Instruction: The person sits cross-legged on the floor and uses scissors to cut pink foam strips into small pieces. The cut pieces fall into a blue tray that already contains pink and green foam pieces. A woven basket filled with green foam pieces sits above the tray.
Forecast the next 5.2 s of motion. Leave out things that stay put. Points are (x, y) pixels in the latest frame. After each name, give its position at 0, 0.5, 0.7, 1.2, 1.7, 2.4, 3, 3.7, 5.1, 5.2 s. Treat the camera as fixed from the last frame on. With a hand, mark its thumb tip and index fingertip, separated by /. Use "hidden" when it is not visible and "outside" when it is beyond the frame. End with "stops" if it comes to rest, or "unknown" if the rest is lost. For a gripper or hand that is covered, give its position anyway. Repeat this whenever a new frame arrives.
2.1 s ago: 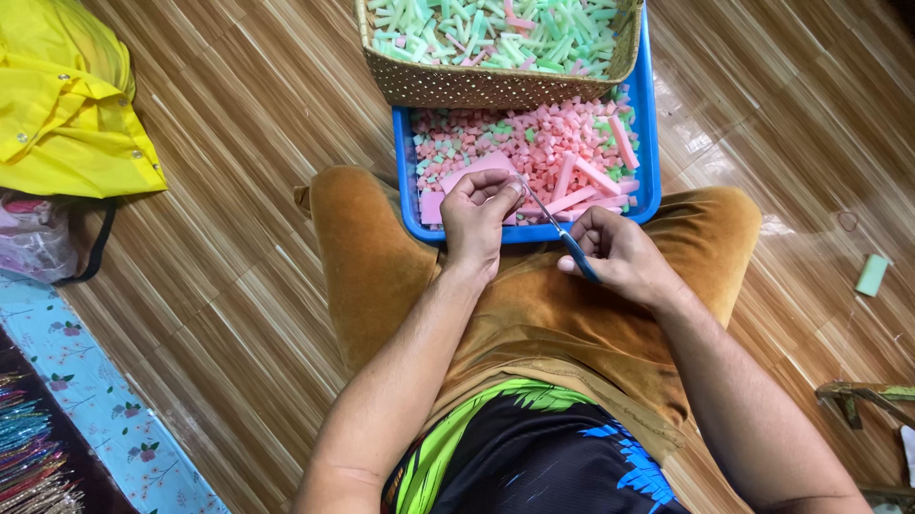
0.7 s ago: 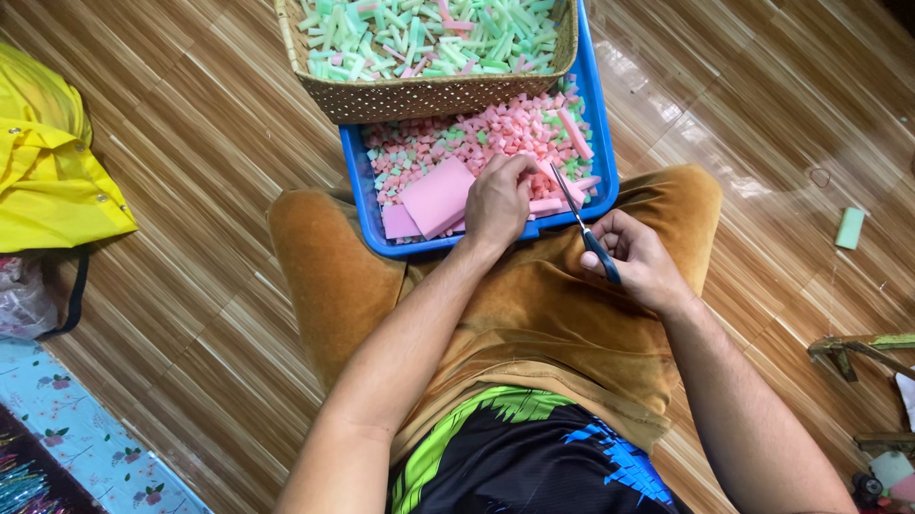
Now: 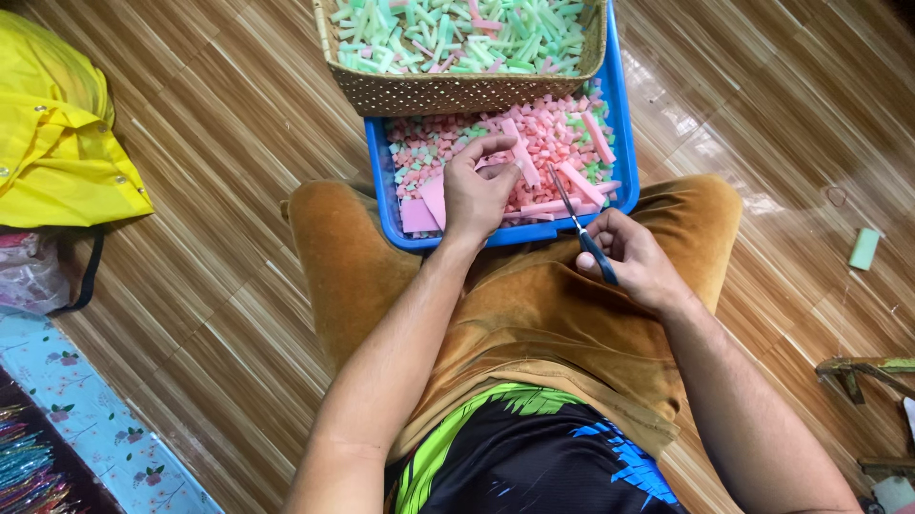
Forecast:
blue-handled scissors: (580, 231) (564, 231) (562, 230) (563, 231) (563, 229) (567, 226) (566, 220) (570, 229) (561, 227) (556, 230)
pink foam strip: (522, 154) (525, 169) (522, 168) (526, 170) (525, 167) (534, 175) (540, 178) (514, 180) (494, 184) (492, 181)
left hand: (517, 165)/(512, 143) (524, 184)/(512, 158) (522, 182)/(507, 155) (526, 185)/(513, 159) (525, 183)/(510, 155) (538, 191)/(517, 155) (545, 197)/(524, 155) (507, 192)/(513, 174) (489, 184)/(486, 179) (488, 185)/(485, 180)
right hand: (581, 259)/(586, 241) (565, 261)/(571, 242) (564, 262)/(570, 242) (565, 262)/(571, 242) (563, 260)/(574, 242) (566, 257)/(575, 237) (564, 251)/(571, 231) (569, 256)/(576, 237) (561, 256)/(569, 236) (555, 260)/(565, 240)

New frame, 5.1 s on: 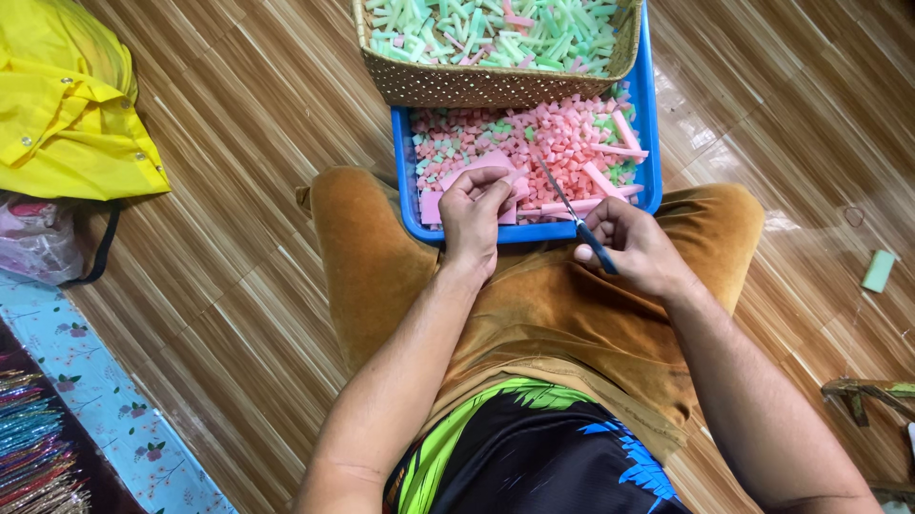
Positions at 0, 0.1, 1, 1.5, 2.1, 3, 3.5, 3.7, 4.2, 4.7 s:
blue-handled scissors: (579, 223) (573, 226) (570, 227) (564, 227) (565, 226) (565, 229) (572, 224) (567, 230) (565, 227) (616, 231)
left hand: (508, 177)/(504, 172) (507, 178)/(503, 173) (509, 179)/(504, 171) (516, 182)/(513, 176) (517, 183)/(516, 175) (509, 183)/(514, 173) (505, 180)/(510, 172) (512, 178)/(507, 173) (517, 179)/(507, 174) (564, 152)/(561, 139)
right hand: (578, 253)/(586, 233) (571, 256)/(581, 236) (567, 256)/(577, 237) (564, 257)/(575, 239) (564, 258)/(575, 240) (564, 261)/(575, 241) (570, 251)/(580, 233) (566, 261)/(576, 238) (566, 256)/(577, 239) (613, 259)/(622, 240)

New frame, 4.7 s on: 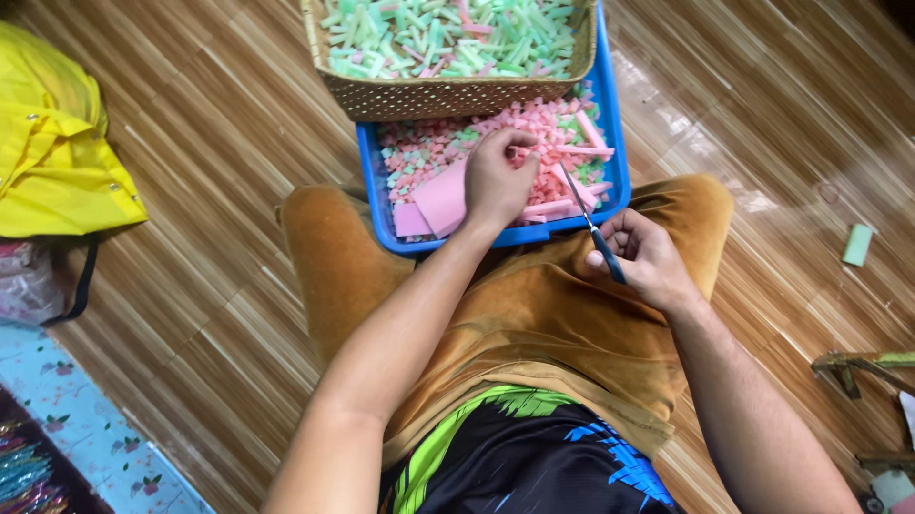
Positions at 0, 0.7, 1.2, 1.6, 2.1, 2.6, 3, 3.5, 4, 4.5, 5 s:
blue-handled scissors: (593, 230) (644, 235) (611, 225) (574, 230) (563, 229) (553, 235) (556, 231) (549, 235) (550, 234) (555, 231) (547, 234)
thin pink foam strip: (586, 150) (612, 138) (554, 150) (523, 175) (507, 186) (503, 189) stops
left hand: (537, 154)/(533, 141) (604, 147)/(602, 140) (560, 159)/(559, 150) (521, 180)/(520, 171) (508, 189)/(507, 182) (502, 194)/(499, 186) (492, 194)/(490, 183) (501, 199)/(498, 189) (486, 194)/(490, 186) stops
right hand: (591, 258)/(599, 238) (637, 261)/(649, 246) (607, 252)/(617, 234) (572, 258)/(580, 238) (565, 258)/(574, 238) (553, 267)/(563, 245) (556, 259)/(565, 241) (549, 267)/(559, 245) (552, 267)/(560, 244) (553, 259)/(562, 241) (548, 266)/(557, 244)

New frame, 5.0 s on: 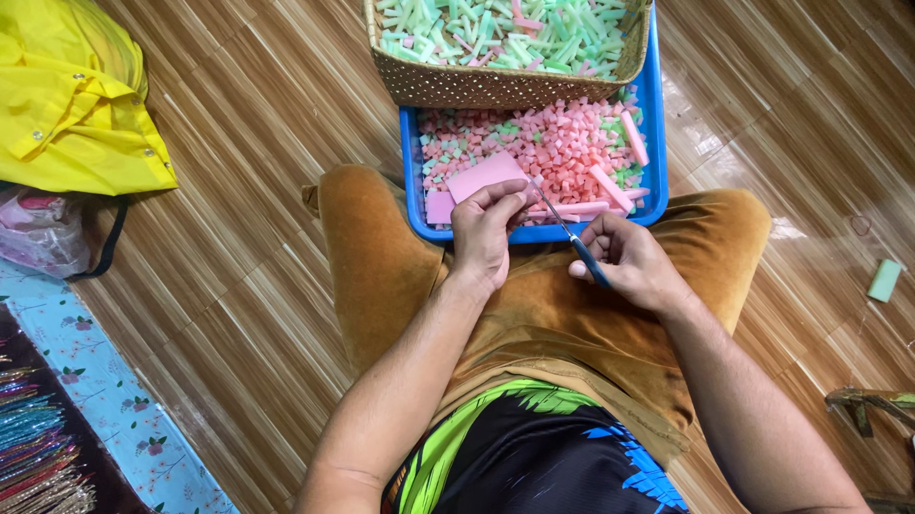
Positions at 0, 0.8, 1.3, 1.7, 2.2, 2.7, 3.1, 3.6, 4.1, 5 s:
blue-handled scissors: (573, 237) (566, 240) (602, 235) (642, 232) (653, 234) (613, 238) (586, 244) (588, 239) stops
pink foam strip: (612, 188) (612, 188) (612, 188) (612, 188) (612, 189) (565, 171) (544, 167) (553, 170) stops
left hand: (520, 196)/(524, 184) (519, 193)/(512, 183) (528, 179)/(520, 168) (598, 192)/(595, 174) (608, 186)/(607, 174) (559, 174)/(558, 148) (543, 173)/(528, 143) (552, 181)/(537, 146) (553, 183)/(538, 143) (557, 182)/(542, 138)
right hand: (572, 268)/(582, 247) (565, 271)/(577, 248) (598, 263)/(605, 244) (638, 258)/(643, 238) (647, 263)/(652, 243) (609, 267)/(614, 250) (585, 272)/(590, 256) (587, 270)/(594, 254) stops

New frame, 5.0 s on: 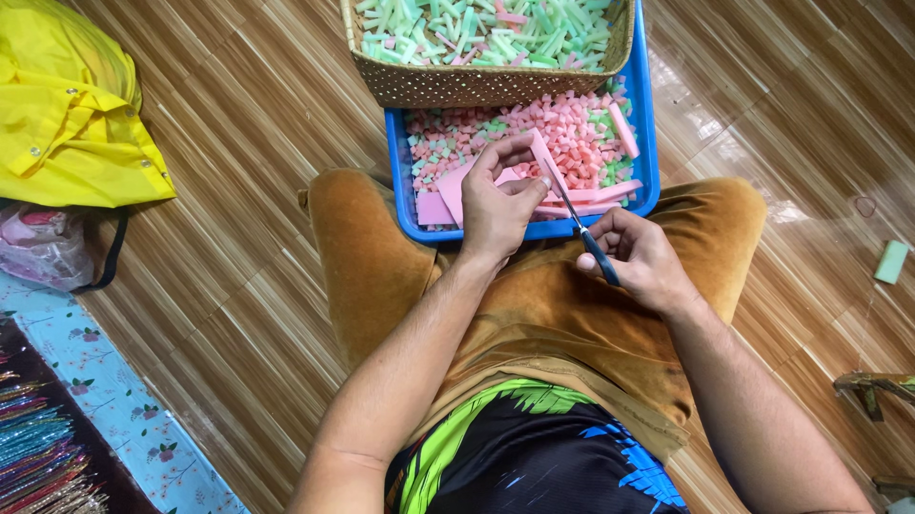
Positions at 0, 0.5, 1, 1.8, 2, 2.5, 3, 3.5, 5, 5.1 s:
blue-handled scissors: (583, 231) (582, 228) (586, 224) (581, 211) (585, 212) (583, 228) (578, 226) stops
pink foam strip: (548, 164) (549, 164) (556, 168) (556, 174) (541, 176) (524, 171) (526, 178) (516, 180) stops
left hand: (546, 178)/(530, 134) (545, 180)/(528, 138) (557, 186)/(539, 139) (558, 194)/(542, 150) (540, 187)/(534, 149) (518, 180)/(522, 163) (519, 185)/(523, 171) (510, 185)/(507, 177) stops
right hand: (581, 261)/(589, 243) (578, 259)/(589, 243) (580, 256)/(591, 238) (577, 237)/(586, 223) (580, 239)/(589, 225) (581, 259)/(590, 239) (577, 255)/(587, 239) stops

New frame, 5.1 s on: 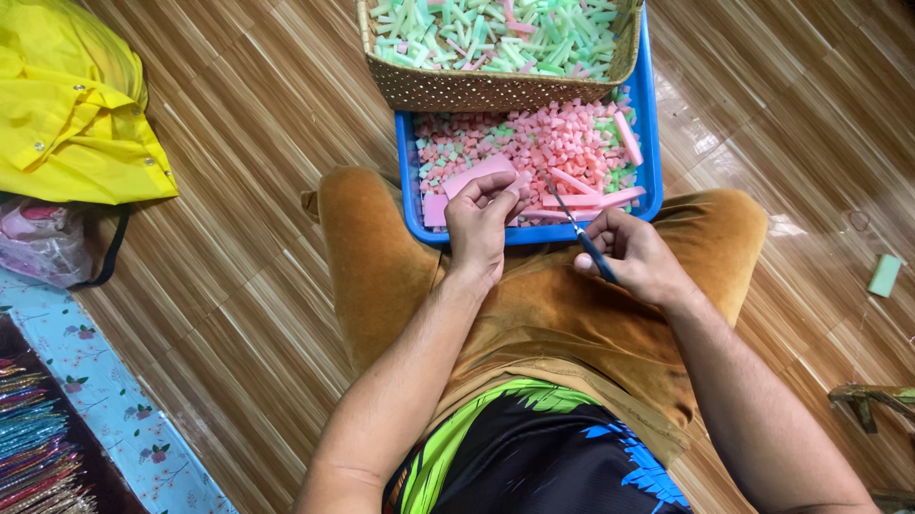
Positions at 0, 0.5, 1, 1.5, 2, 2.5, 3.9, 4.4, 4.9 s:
blue-handled scissors: (579, 231) (572, 234) (569, 238) (574, 229) (560, 234) (606, 228) (591, 235) (580, 224) (585, 226)
thin pink foam strip: (575, 183) (575, 183) (575, 183) (575, 183) (575, 183) (575, 183) (533, 177) (526, 184) (521, 183)
left hand: (513, 189)/(513, 176) (511, 193)/(523, 182) (509, 192)/(517, 182) (512, 186)/(512, 180) (514, 185)/(507, 180) (543, 159)/(537, 145) (531, 184)/(526, 175) (528, 190)/(523, 182) (525, 190)/(516, 182)
right hand: (577, 262)/(587, 244) (570, 265)/(582, 248) (569, 267)/(578, 249) (570, 257)/(581, 242) (559, 262)/(570, 246) (603, 253)/(610, 237) (587, 261)/(595, 246) (579, 252)/(588, 238) (581, 255)/(591, 238)

